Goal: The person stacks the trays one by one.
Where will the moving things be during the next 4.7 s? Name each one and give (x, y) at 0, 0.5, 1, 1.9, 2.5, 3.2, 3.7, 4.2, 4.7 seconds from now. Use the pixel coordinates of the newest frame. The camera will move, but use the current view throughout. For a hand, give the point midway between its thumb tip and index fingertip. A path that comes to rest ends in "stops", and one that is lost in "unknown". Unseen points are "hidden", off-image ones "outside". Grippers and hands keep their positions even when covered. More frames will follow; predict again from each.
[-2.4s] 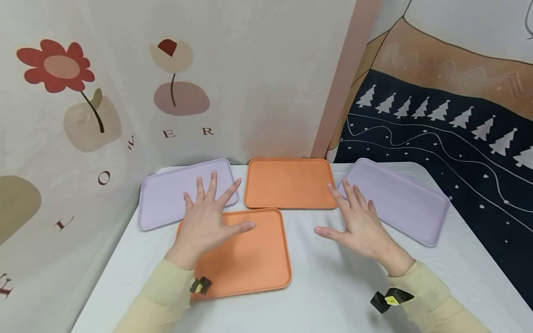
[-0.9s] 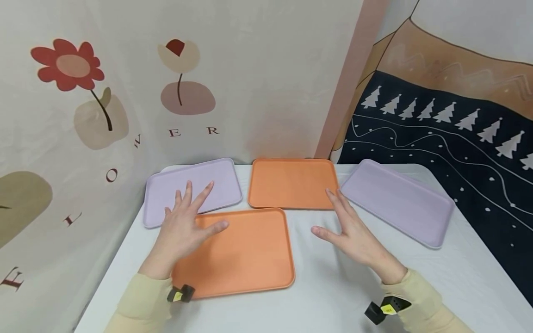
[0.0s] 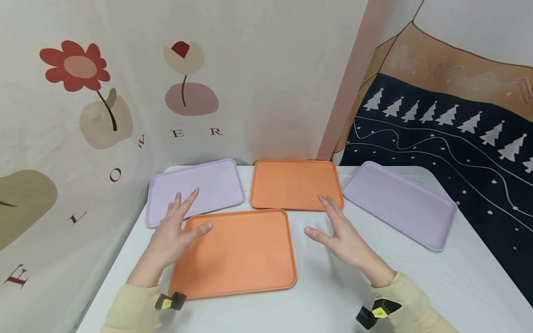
left hand: (197, 206) (191, 208) (187, 209) (183, 214) (177, 218) (171, 220) (170, 222) (174, 234) (172, 238)
right hand: (305, 212) (302, 213) (299, 215) (292, 218) (287, 222) (284, 225) (280, 227) (283, 231) (283, 235)

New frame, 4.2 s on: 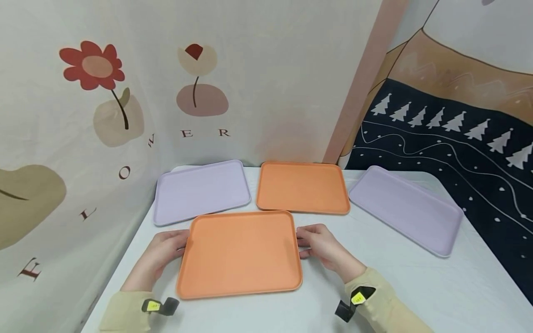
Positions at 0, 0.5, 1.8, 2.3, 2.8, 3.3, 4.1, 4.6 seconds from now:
orange tray: (242, 254) (240, 253) (242, 246) (253, 241) (267, 238) (282, 236) (299, 239) (305, 245)
left hand: (180, 233) (179, 237) (176, 227) (186, 221) (200, 216) (213, 214) (229, 217) (236, 221)
right hand: (289, 232) (288, 237) (294, 233) (306, 229) (321, 225) (335, 225) (352, 227) (358, 234)

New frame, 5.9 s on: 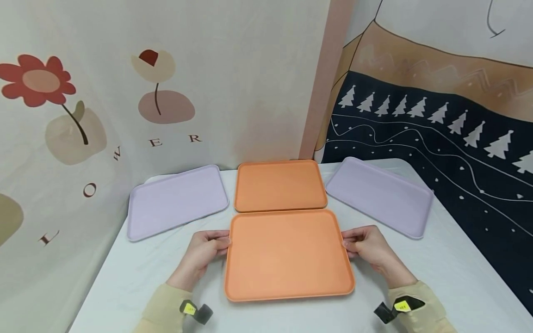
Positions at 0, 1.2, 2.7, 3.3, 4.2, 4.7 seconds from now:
left hand: (222, 239) (224, 239) (221, 226) (220, 207) (227, 192) (228, 189)
right hand: (335, 242) (333, 241) (336, 225) (328, 208) (322, 196) (318, 196)

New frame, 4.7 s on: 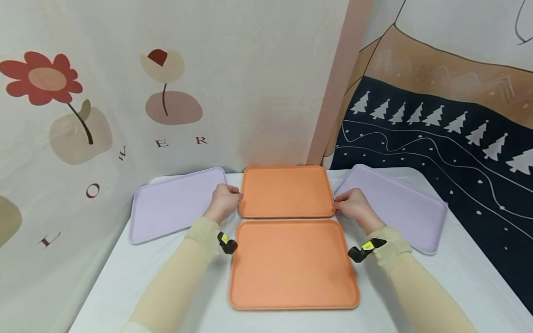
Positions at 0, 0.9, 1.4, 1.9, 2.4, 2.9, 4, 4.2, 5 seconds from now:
orange tray: (286, 191) (286, 191) (286, 190) (287, 186) (289, 185) (289, 189) (293, 208) (293, 212) (293, 233)
left hand: (233, 194) (232, 195) (232, 194) (230, 190) (229, 189) (226, 193) (224, 213) (224, 217) (223, 240)
right hand: (326, 204) (328, 203) (328, 202) (331, 199) (335, 198) (338, 203) (346, 225) (347, 231) (349, 254)

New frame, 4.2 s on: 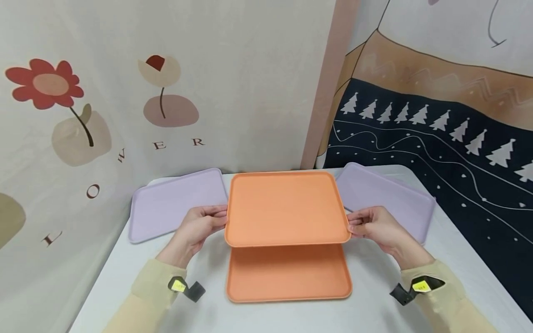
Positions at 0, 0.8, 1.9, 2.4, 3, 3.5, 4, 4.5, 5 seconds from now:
orange tray: (286, 208) (286, 228) (288, 242) (288, 247) (288, 251) (288, 253) (288, 255) stops
left hand: (220, 214) (220, 236) (222, 250) (223, 255) (222, 259) (222, 262) stops
right hand: (339, 225) (341, 247) (343, 263) (342, 268) (341, 272) (341, 275) stops

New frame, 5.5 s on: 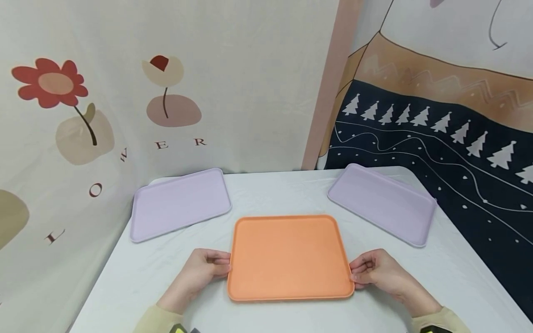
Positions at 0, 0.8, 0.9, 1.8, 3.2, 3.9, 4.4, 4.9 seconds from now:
left hand: (223, 265) (209, 236) (206, 232) (169, 215) (119, 218) (118, 222) (120, 225) unknown
right hand: (343, 277) (341, 235) (339, 230) (303, 196) (239, 194) (226, 197) (223, 200) (223, 203)

